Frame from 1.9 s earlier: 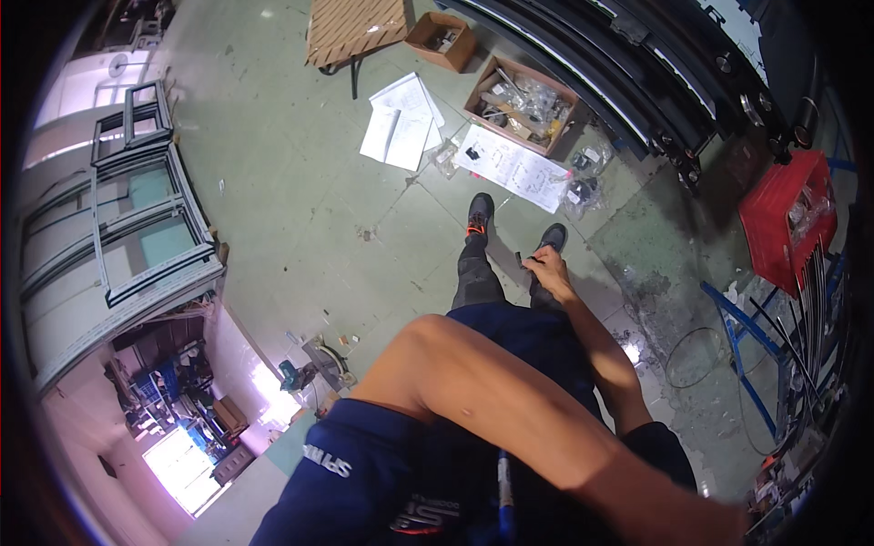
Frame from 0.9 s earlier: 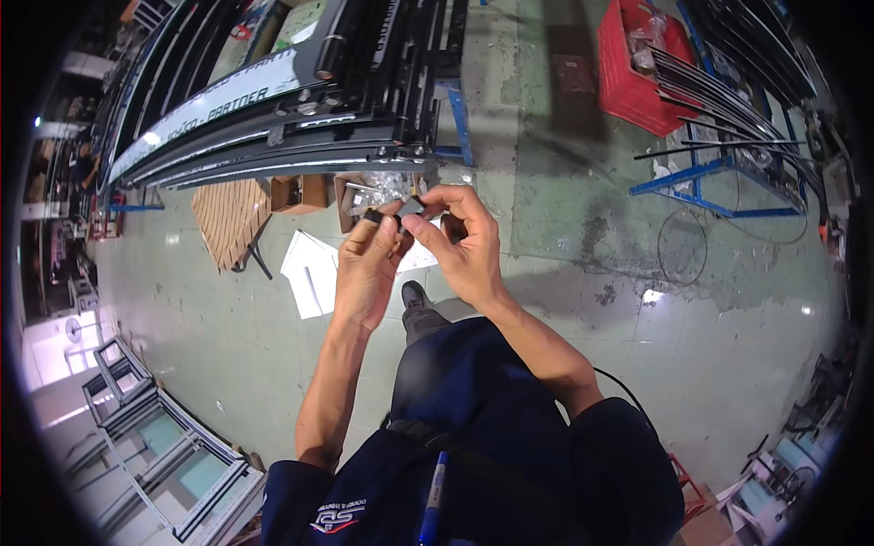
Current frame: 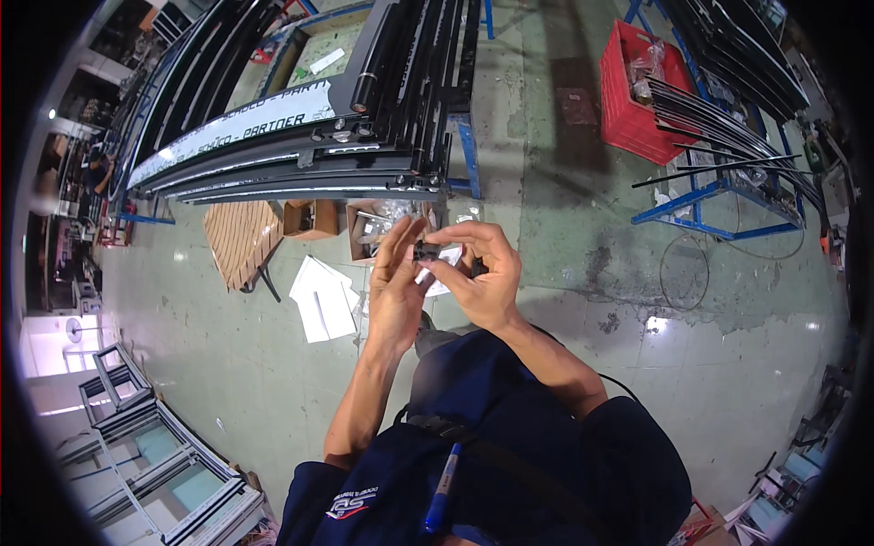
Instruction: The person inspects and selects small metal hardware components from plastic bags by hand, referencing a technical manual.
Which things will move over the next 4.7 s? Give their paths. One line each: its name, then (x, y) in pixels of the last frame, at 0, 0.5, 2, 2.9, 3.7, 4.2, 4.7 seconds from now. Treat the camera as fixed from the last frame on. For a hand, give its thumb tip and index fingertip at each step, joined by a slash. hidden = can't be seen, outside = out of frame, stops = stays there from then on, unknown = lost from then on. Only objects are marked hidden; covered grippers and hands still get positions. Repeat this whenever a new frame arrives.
small black L-shaped hardware piece: (426, 251) (421, 264) (456, 365) (421, 349) (437, 337) stops
left hand: (414, 255)/(407, 222) (417, 280)/(415, 252) (450, 366)/(450, 360) (420, 353)/(422, 354) (437, 342)/(435, 339) stops
right hand: (432, 262)/(450, 229) (433, 273)/(449, 236) (470, 347)/(469, 352) (421, 344)/(422, 351) (442, 334)/(442, 336) (447, 335)/(444, 334) (449, 331)/(448, 332)

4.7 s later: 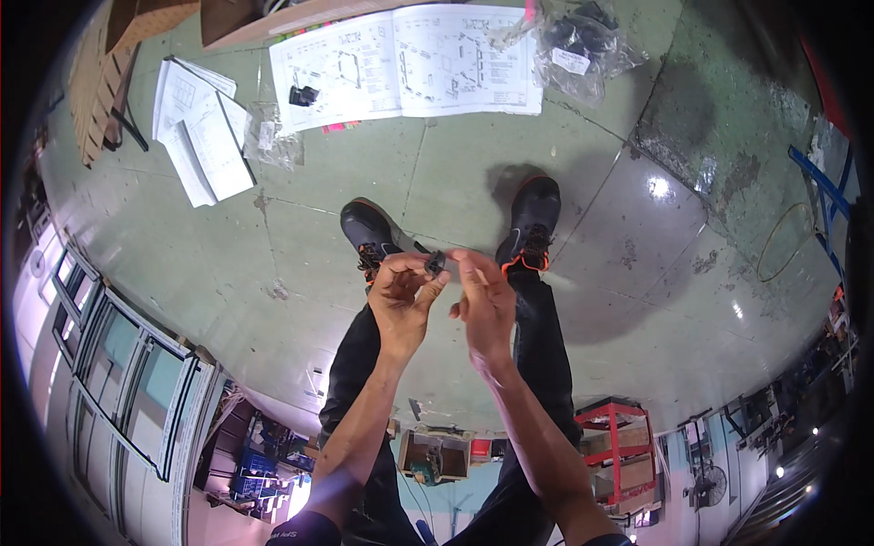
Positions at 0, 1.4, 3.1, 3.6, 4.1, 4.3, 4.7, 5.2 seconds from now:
small black L-shaped hardware piece: (434, 262) (402, 257) (388, 261) (385, 255) (392, 249) (375, 252) (373, 249) (333, 259)
left hand: (442, 277)/(424, 265) (404, 279)/(384, 248) (383, 253)/(387, 249) (386, 259)/(380, 252) (371, 246)/(386, 241) (354, 243)/(369, 226) (360, 243)/(376, 232) (313, 251)/(334, 224)
right hand: (466, 263)/(458, 254) (414, 264)/(418, 250) (399, 260)/(406, 245) (396, 271)/(404, 244) (422, 239)/(421, 228) (411, 244)/(406, 230) (400, 252)/(392, 240) (351, 278)/(356, 264)

